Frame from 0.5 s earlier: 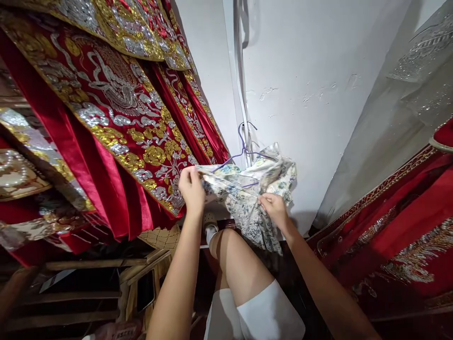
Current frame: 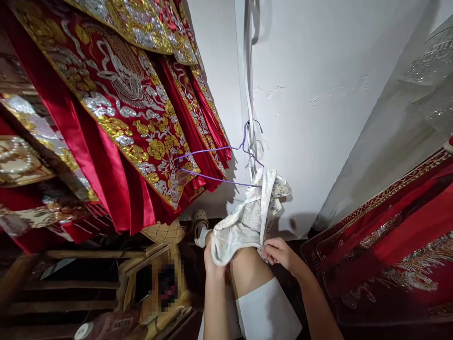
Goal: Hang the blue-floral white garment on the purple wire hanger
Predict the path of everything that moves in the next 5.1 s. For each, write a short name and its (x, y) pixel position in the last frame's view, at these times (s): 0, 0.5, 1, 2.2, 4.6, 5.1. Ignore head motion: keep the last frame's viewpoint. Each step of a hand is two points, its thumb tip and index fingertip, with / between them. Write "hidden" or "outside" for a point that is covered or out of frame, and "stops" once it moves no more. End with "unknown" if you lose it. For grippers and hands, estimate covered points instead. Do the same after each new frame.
white top with blue floral print: (251, 219) (272, 233) (272, 261) (255, 211) (256, 194) (254, 208)
purple wire hanger: (232, 162) (232, 162) (232, 162) (266, 166) (260, 161) (260, 161)
left hand: (215, 227)/(218, 225) (285, 257)/(285, 270) (254, 215)/(273, 233) (222, 174)/(228, 167) (244, 218)/(244, 210) (246, 242)/(247, 233)

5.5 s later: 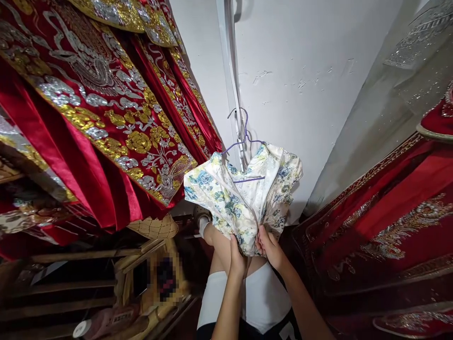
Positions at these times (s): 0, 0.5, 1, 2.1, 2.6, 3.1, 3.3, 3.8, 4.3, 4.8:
white top with blue floral print: (243, 200) (242, 194) (251, 192) (258, 176) (252, 193) (263, 227) (253, 221) (259, 227) (237, 202) (245, 196)
left hand: (231, 232)/(241, 221) (239, 231)/(227, 225) (259, 237)/(261, 244) (213, 157)/(215, 158) (215, 208)/(214, 209) (257, 218)/(261, 222) (269, 231)/(274, 233) (232, 199)/(246, 203) (208, 206)/(207, 207) (204, 194)/(206, 190)
right hand: (260, 224)/(257, 243) (260, 224)/(263, 236) (256, 216)/(257, 227) (251, 186)/(254, 195) (258, 221)/(259, 232) (262, 211)/(256, 219) (260, 187)/(254, 206) unknown

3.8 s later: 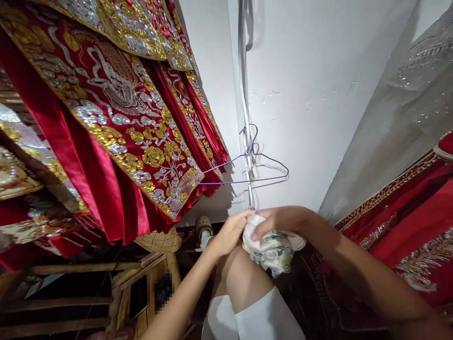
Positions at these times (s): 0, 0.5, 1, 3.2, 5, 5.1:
white top with blue floral print: (271, 247) (245, 217) (253, 212) (298, 190) (248, 219) (249, 219)
purple wire hanger: (248, 167) (248, 167) (248, 167) (265, 144) (251, 167) (251, 167)
left hand: (243, 216)/(256, 220) (216, 221)/(214, 221) (212, 208)/(214, 204) (238, 182)/(230, 157) unknown

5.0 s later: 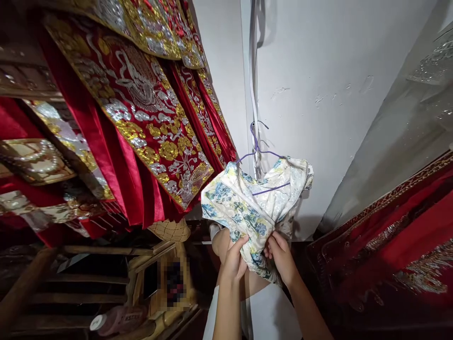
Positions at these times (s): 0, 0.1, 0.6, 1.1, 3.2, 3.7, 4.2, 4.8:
white top with blue floral print: (253, 212) (255, 212) (261, 207) (269, 200) (274, 240) (283, 262) (279, 228) (254, 215)
right hand: (264, 232)/(264, 242) (265, 231)/(264, 242) (282, 228)/(283, 242) (262, 210)/(262, 221) (282, 228)/(265, 237) (260, 221)/(262, 231) (292, 195)/(297, 198) (279, 192)/(271, 187)

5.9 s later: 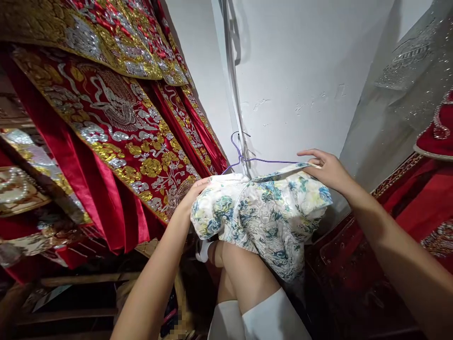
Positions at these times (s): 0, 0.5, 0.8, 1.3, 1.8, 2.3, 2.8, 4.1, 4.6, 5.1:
white top with blue floral print: (260, 215) (258, 210) (257, 207) (255, 203) (246, 283) (214, 301) (221, 297) (243, 214) (244, 214) (253, 208)
purple wire hanger: (248, 164) (248, 164) (248, 164) (248, 164) (189, 236) (195, 240) (205, 252) (245, 170) stops

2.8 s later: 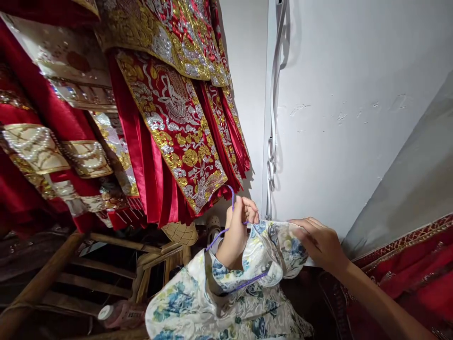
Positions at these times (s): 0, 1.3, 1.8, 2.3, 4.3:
white top with blue floral print: (237, 288) (263, 215) (264, 215) (274, 212) (270, 220)
purple wire hanger: (230, 241) (275, 172) stops
left hand: (243, 193)/(257, 210) (254, 232)/(249, 224) (265, 245)/(258, 234) (264, 255)/(257, 245) unknown
right hand: (294, 232)/(286, 224) (287, 210)/(286, 185) (270, 250)/(268, 261) (289, 245)/(291, 261) (288, 243)/(288, 258)

